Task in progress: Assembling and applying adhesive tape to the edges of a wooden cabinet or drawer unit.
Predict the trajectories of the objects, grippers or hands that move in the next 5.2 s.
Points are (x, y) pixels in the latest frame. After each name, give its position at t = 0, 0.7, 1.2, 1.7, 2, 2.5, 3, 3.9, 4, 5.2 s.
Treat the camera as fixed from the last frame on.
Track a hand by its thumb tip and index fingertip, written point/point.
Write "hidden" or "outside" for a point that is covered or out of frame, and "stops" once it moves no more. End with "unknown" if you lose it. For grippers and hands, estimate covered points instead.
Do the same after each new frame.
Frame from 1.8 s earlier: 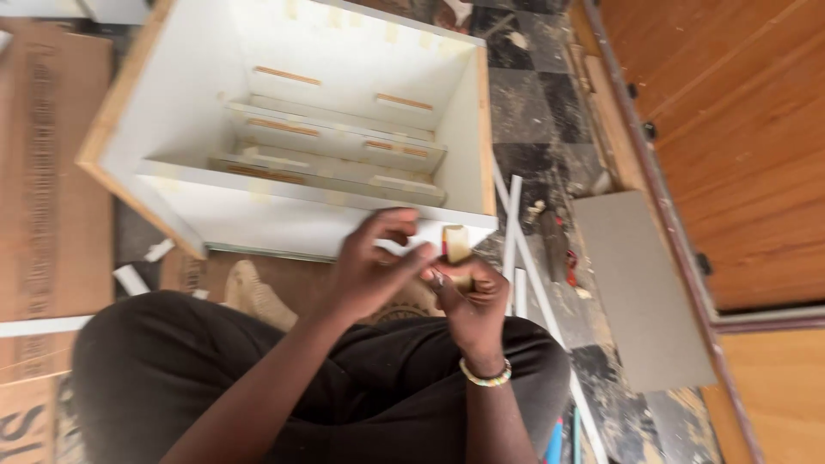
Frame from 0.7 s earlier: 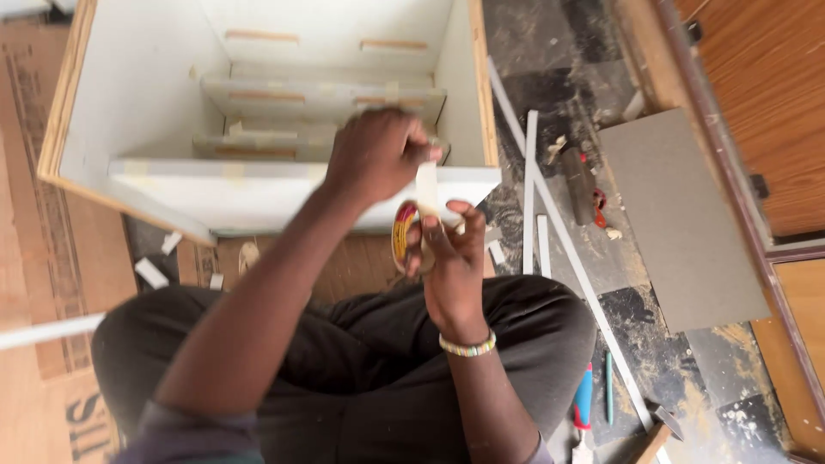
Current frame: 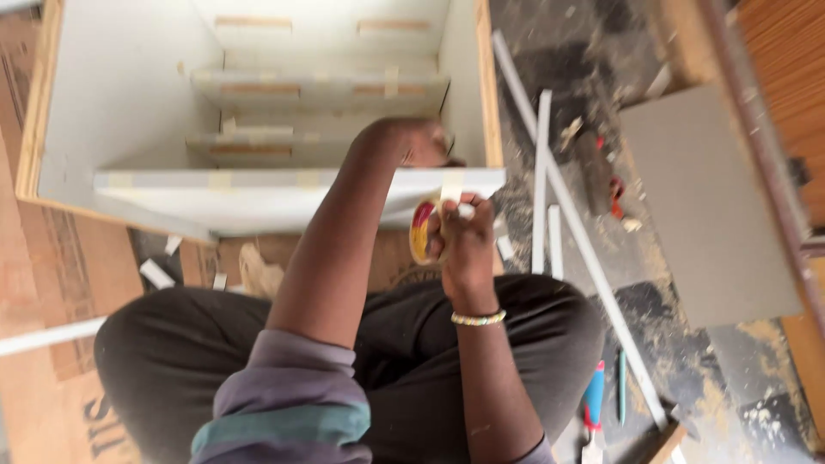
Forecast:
roll of masking tape: (427, 231) (439, 209) (499, 240) (583, 283) (539, 249) (500, 219) (493, 219) (472, 229) (472, 225) (459, 218)
short piece of masking tape: (452, 184) hidden hidden hidden hidden hidden hidden (374, 273) stops
left hand: (463, 166)/(442, 157) (476, 174)/(454, 150) (479, 176)/(456, 149) (426, 203)/(405, 176) (383, 271)/(378, 247) (388, 282)/(377, 259) (384, 274)/(370, 255) (234, 240)/(216, 220) (236, 237)/(220, 218) (251, 240)/(247, 230)
right hand: (450, 202)/(457, 198) (461, 171)/(456, 174) (431, 220)/(432, 218) (589, 277)/(610, 273) (538, 261)/(567, 244) (504, 241)/(526, 228) (505, 247)/(525, 230) (479, 245)/(499, 231) (477, 242)/(497, 230) (459, 232)/(481, 213)

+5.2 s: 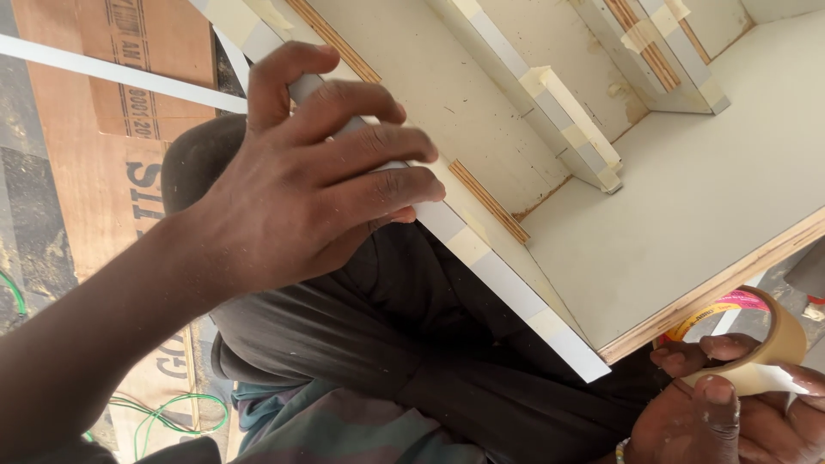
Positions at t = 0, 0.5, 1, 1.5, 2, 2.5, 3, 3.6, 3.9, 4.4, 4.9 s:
roll of masking tape: (732, 338) (716, 326) (741, 346) (563, 211) (485, 196) (820, 399) outside outside outside outside outside
left hand: (422, 213)/(429, 197) (408, 185)/(439, 168) (402, 206)/(450, 147) (415, 190)/(404, 154) (334, 189)/(325, 162) (306, 161)/(306, 170) (310, 162)/(316, 137) (444, 372)/(417, 332) (518, 412)/(506, 349) (459, 368)/(435, 317) (243, 242)/(82, 178)
right hand: (720, 368)/(778, 363) (700, 354)/(753, 361) (694, 357)/outside (415, 238)/(442, 206) (401, 229)/(419, 195) (748, 365)/outside (810, 440)/outside (820, 402)/outside (801, 412)/outside outside (517, 459)/(598, 424)

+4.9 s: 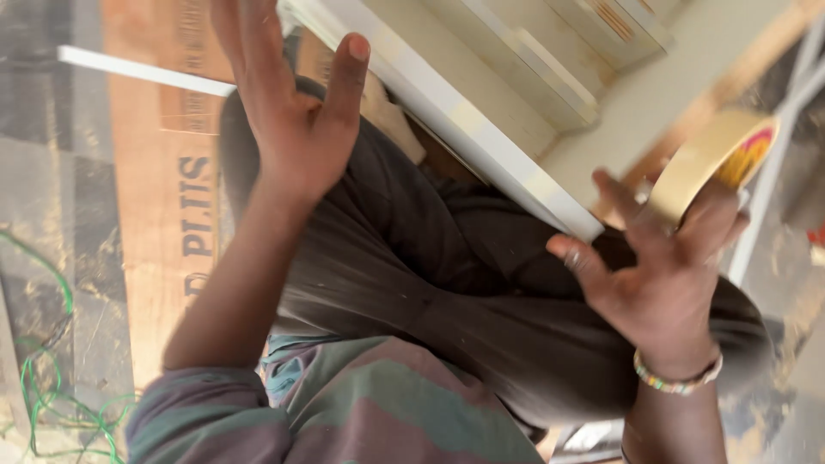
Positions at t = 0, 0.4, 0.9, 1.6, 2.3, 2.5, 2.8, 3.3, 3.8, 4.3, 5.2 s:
roll of masking tape: (713, 165) (662, 163) (666, 166) (667, 147) (646, 173) (646, 176) (647, 181) (641, 180) (646, 183) (654, 188) (633, 202)
scraps of masking tape bunched into a wad: hidden hidden hidden hidden hidden hidden (390, 68) (380, 70) hidden hidden (304, 51)
left hand: (347, 45)/outside (365, 52)/(370, 11) (392, 64)/(399, 27) (412, 99)/(366, 59) (416, 75)/(397, 80) (395, 85)/(385, 84) (383, 86)/(379, 83) (362, 82)/(367, 105) (439, 11)/(422, 29) (329, 48)/(318, 47) (320, 41)/(316, 35)
right hand: (552, 238)/(608, 180) (540, 229)/(567, 193) (537, 238)/(562, 202) (546, 217)/(575, 189) (536, 229)/(560, 203) (536, 231)/(562, 202) (531, 237)/(561, 203) (528, 240)/(557, 203) (534, 242)/(562, 210) (563, 236)/(587, 200) (565, 222)/(581, 208)

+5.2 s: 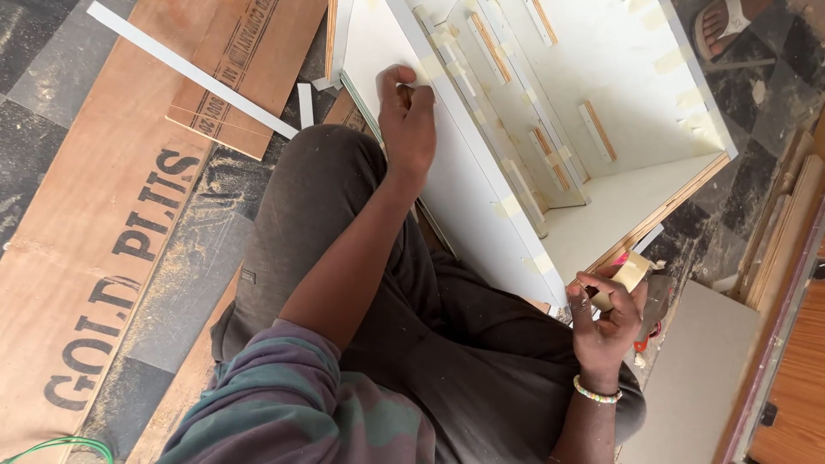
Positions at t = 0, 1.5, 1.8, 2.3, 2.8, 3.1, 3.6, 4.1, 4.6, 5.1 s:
roll of masking tape: (621, 280) (616, 287) (621, 285) (643, 293) (621, 37) (611, 63) (513, 108) (509, 108) (515, 122) (530, 100)
scraps of masking tape bunched into a wad: (406, 90) (420, 109) hidden hidden hidden hidden (368, 42) (381, 34) (374, 50) (381, 31)
left hand: (426, 90)/(424, 85) (419, 88)/(422, 90) (425, 79)/(426, 82) (411, 60)/(405, 83) (527, 126)/(524, 113) outside (372, 32)/(378, 26) (402, 36)/(384, 23) (386, 34)/(385, 30) (395, 2)/(392, 33)
right hand: (568, 284)/(582, 276) (571, 286)/(581, 280) (570, 288)/(581, 280) (589, 279)/(607, 266) (534, 54)/(559, 28) (579, 59)/(582, 51) (493, 125)/(487, 103) (489, 126)/(476, 104) (494, 123)/(490, 107) (506, 108)/(506, 90)

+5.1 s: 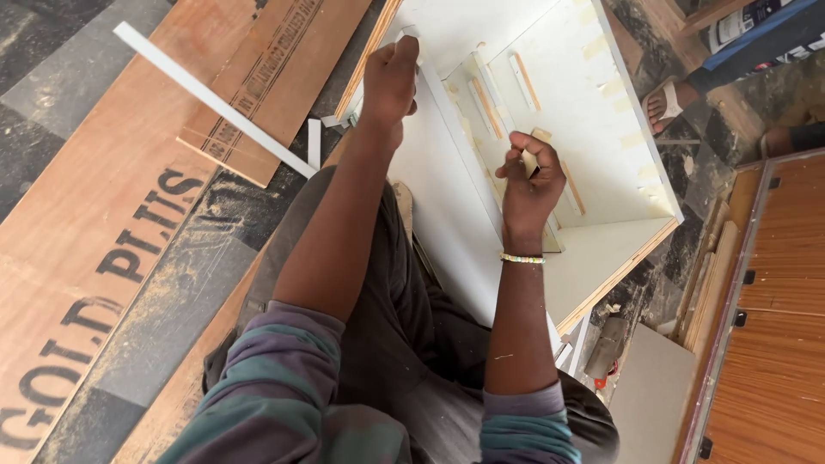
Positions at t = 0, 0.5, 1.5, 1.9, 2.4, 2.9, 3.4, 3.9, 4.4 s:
roll of masking tape: (535, 150) (487, 53) (617, 123) (642, 236) (639, 290) (645, 303) (658, 308) (589, 243) (664, 307)
scraps of masking tape bunched into a wad: (394, 73) (407, 55) (471, 158) (502, 208) (479, 292) (470, 285) (485, 286) (497, 286) (498, 350)
short piece of masking tape: (510, 250) (510, 250) (510, 250) (510, 250) (510, 250) (510, 250) (509, 254) (528, 254) hidden
left hand: (408, 47)/(404, 77) (432, 45)/(438, 38) (528, 87)/(521, 102) (517, 161)/(511, 176) (503, 275)/(495, 248) (497, 270)/(487, 258) (495, 256)/(487, 266) (522, 255)/(514, 253) (524, 333)/(520, 307)
right hand: (511, 155)/(512, 138) (458, 58)/(465, 63) (563, 107)/(570, 107) (563, 274)/(589, 245) (567, 291)/(576, 284) (574, 299)/(582, 296) (593, 301)/(604, 299) (540, 253)/(544, 255) (622, 294)/(625, 298)

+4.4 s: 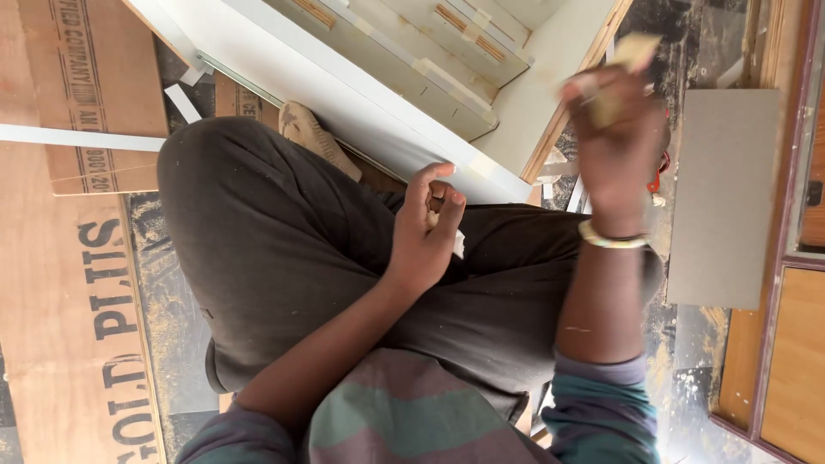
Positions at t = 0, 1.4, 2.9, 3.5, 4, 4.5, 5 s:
roll of masking tape: (627, 71) (581, 102) (423, 214) (629, 207) (596, 174) (626, 167) (722, 91)
long white edge banding strip: (351, 80) (351, 80) (351, 80) (351, 80) (334, 65) (354, 90) (423, 67)
scraps of masking tape bunched into a wad: (446, 232) (432, 192) hidden hidden (172, 254) (171, 282) (170, 330)
short piece of masking tape: (481, 166) (460, 157) hidden hidden hidden hidden hidden
left hand: (463, 201)/(454, 172) (453, 179)/(439, 187) (342, 168)/(361, 196) (144, 264)/(112, 244) (160, 260)/(159, 259) (191, 285)/(168, 305) (142, 164)/(113, 157)
right hand: (565, 87)/(571, 91) (524, 119)/(549, 103) (382, 288)/(368, 240) (610, 217)/(599, 221) (521, 213)/(543, 179) (565, 189)/(581, 171) (659, 163)/(719, 130)

